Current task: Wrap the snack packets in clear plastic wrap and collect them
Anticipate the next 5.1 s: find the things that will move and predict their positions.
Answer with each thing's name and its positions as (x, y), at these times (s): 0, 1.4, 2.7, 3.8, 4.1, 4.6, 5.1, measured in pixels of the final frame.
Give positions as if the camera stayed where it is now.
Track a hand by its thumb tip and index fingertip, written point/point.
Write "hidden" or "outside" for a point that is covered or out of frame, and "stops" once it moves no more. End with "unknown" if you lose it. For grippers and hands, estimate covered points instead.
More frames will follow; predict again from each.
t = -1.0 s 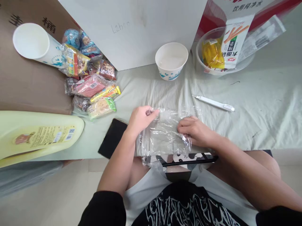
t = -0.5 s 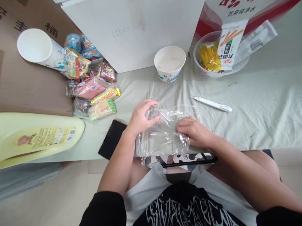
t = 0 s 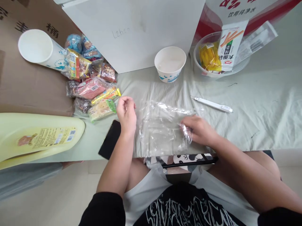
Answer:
clear plastic wrap sheet: (165, 127) (173, 113) (180, 114) (172, 113) (174, 108) stops
left hand: (134, 99)/(134, 103) (155, 118)/(149, 123) (157, 116)/(158, 117) (148, 107)/(149, 111) (150, 110)/(149, 109) (145, 100)/(147, 105) (146, 101)/(146, 105)
right hand: (183, 128)/(186, 132) (185, 120)/(186, 123) (196, 110)/(205, 121) (195, 110)/(204, 116) (204, 107)/(209, 110) (200, 108)/(203, 109) (201, 106)/(204, 106)

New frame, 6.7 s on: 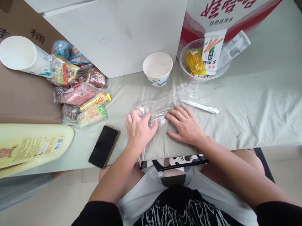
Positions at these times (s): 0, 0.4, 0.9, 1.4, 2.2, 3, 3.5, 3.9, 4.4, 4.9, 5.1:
clear plastic wrap sheet: (166, 105) (167, 102) (171, 112) (168, 116) (164, 114) (163, 116) (162, 121) (163, 122) stops
left hand: (154, 119)/(151, 114) (161, 126)/(159, 119) (169, 145)/(171, 125) (168, 142)/(172, 125) (161, 123)/(161, 117) (162, 122)/(149, 104) (156, 124)/(159, 122) (156, 124)/(158, 117) (158, 120)/(158, 119) (156, 120)/(157, 115) (155, 121)/(154, 121)
right hand: (166, 130)/(164, 117) (168, 131)/(161, 122) (175, 127)/(172, 128) (176, 125)/(175, 128) (174, 123)/(173, 110) (168, 135)/(163, 129) (168, 134)/(166, 127) (165, 134)/(164, 119) (175, 120)/(173, 114) (173, 121)/(172, 112) (174, 122)/(170, 115)

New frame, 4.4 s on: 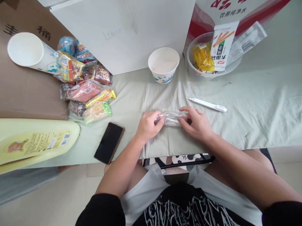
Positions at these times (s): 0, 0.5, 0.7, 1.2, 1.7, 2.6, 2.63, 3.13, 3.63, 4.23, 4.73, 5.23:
clear plastic wrap sheet: (171, 118) (171, 117) (170, 118) (171, 122) (172, 125) (170, 122) (170, 123) (169, 126) (158, 117) (170, 58) (165, 66) (165, 66)
left hand: (163, 117)/(163, 117) (161, 117)/(163, 112) (160, 118)/(159, 119) (170, 124)/(169, 113) (172, 125)/(172, 114) (168, 122)/(166, 119) (168, 122)/(167, 120) (173, 128)/(171, 123) (155, 115)/(156, 114) (165, 63)/(168, 59) (162, 44)/(160, 45) (111, 110)/(102, 99)
right hand: (181, 118)/(179, 112) (178, 119)/(178, 109) (180, 120)/(176, 113) (175, 127)/(175, 121) (174, 130)/(175, 123) (177, 124)/(176, 115) (176, 126)/(175, 115) (178, 123)/(174, 121) (206, 95)/(207, 100) (217, 87)/(218, 94) (222, 84)/(222, 91) (201, 99)/(201, 103)

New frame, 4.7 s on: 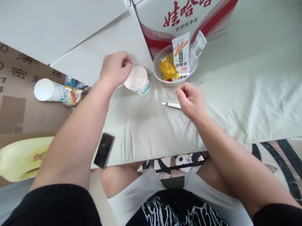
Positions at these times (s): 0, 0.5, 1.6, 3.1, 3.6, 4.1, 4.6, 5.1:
green-edged snack packet: hidden (94, 126) (127, 123) (131, 126) (135, 122) (135, 123) (136, 120) (131, 117)
clear plastic wrap sheet: hidden (96, 125) (130, 121) (134, 123) (139, 119) (140, 121) (141, 117) (138, 114)
white utility knife: (176, 106) (176, 106) (166, 108) (152, 115) stops
left hand: (126, 68)/(129, 68) (104, 123)/(97, 116) (123, 123)/(135, 113) (130, 119)/(126, 118) (120, 116)/(123, 117) (118, 116)/(121, 120) (124, 117)/(120, 113) (110, 116)/(114, 117)
right hand: (177, 92)/(178, 98) (166, 106)/(166, 110) (162, 109)/(164, 107) (152, 129)/(145, 120) (169, 116)/(165, 117) (163, 116)/(162, 116) (167, 114)/(165, 112) (168, 109)/(169, 110)

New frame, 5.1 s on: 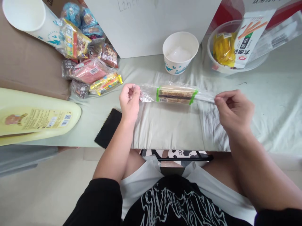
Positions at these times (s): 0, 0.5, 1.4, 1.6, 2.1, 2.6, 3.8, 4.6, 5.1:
green-edged snack packet: (176, 95) (183, 97) (175, 103) (176, 103) (173, 112) (171, 119) (279, 26) (248, 40) (248, 40)
clear plastic wrap sheet: (175, 94) (182, 94) (175, 103) (176, 103) (170, 112) (174, 118) (164, 107) (169, 111) (181, 102)
left hand: (139, 86)/(137, 90) (149, 90)/(145, 85) (143, 101)/(149, 105) (163, 114)/(165, 108) (148, 99)/(149, 103) (164, 116)/(159, 123) (144, 97)/(141, 106) (157, 101)/(169, 109) (141, 94)/(141, 99)
right hand: (215, 98)/(214, 99) (212, 104)/(212, 90) (209, 108)/(206, 104) (195, 112)/(196, 108) (201, 110)/(197, 112) (180, 119)/(178, 114) (267, 51)/(300, 14) (170, 128)/(172, 111) (211, 103)/(205, 102)

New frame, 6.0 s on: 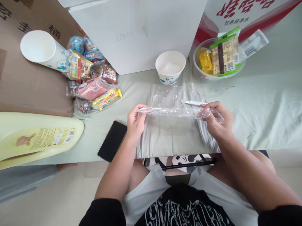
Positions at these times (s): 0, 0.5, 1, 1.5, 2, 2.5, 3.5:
clear plastic wrap sheet: (173, 110) (172, 114) (169, 112) (166, 114) (178, 114) (174, 123) (176, 117)
left hand: (146, 108)/(148, 111) (145, 105)/(146, 108) (149, 107)/(144, 98) (147, 110)/(143, 108) (166, 122)/(164, 125) (165, 123)/(162, 107) (164, 122)/(162, 113)
right hand: (202, 111)/(202, 112) (199, 109)/(197, 109) (180, 128)/(176, 124) (178, 124)/(177, 118) (175, 129)/(169, 127) (188, 131)/(183, 133) (183, 124)/(182, 119)

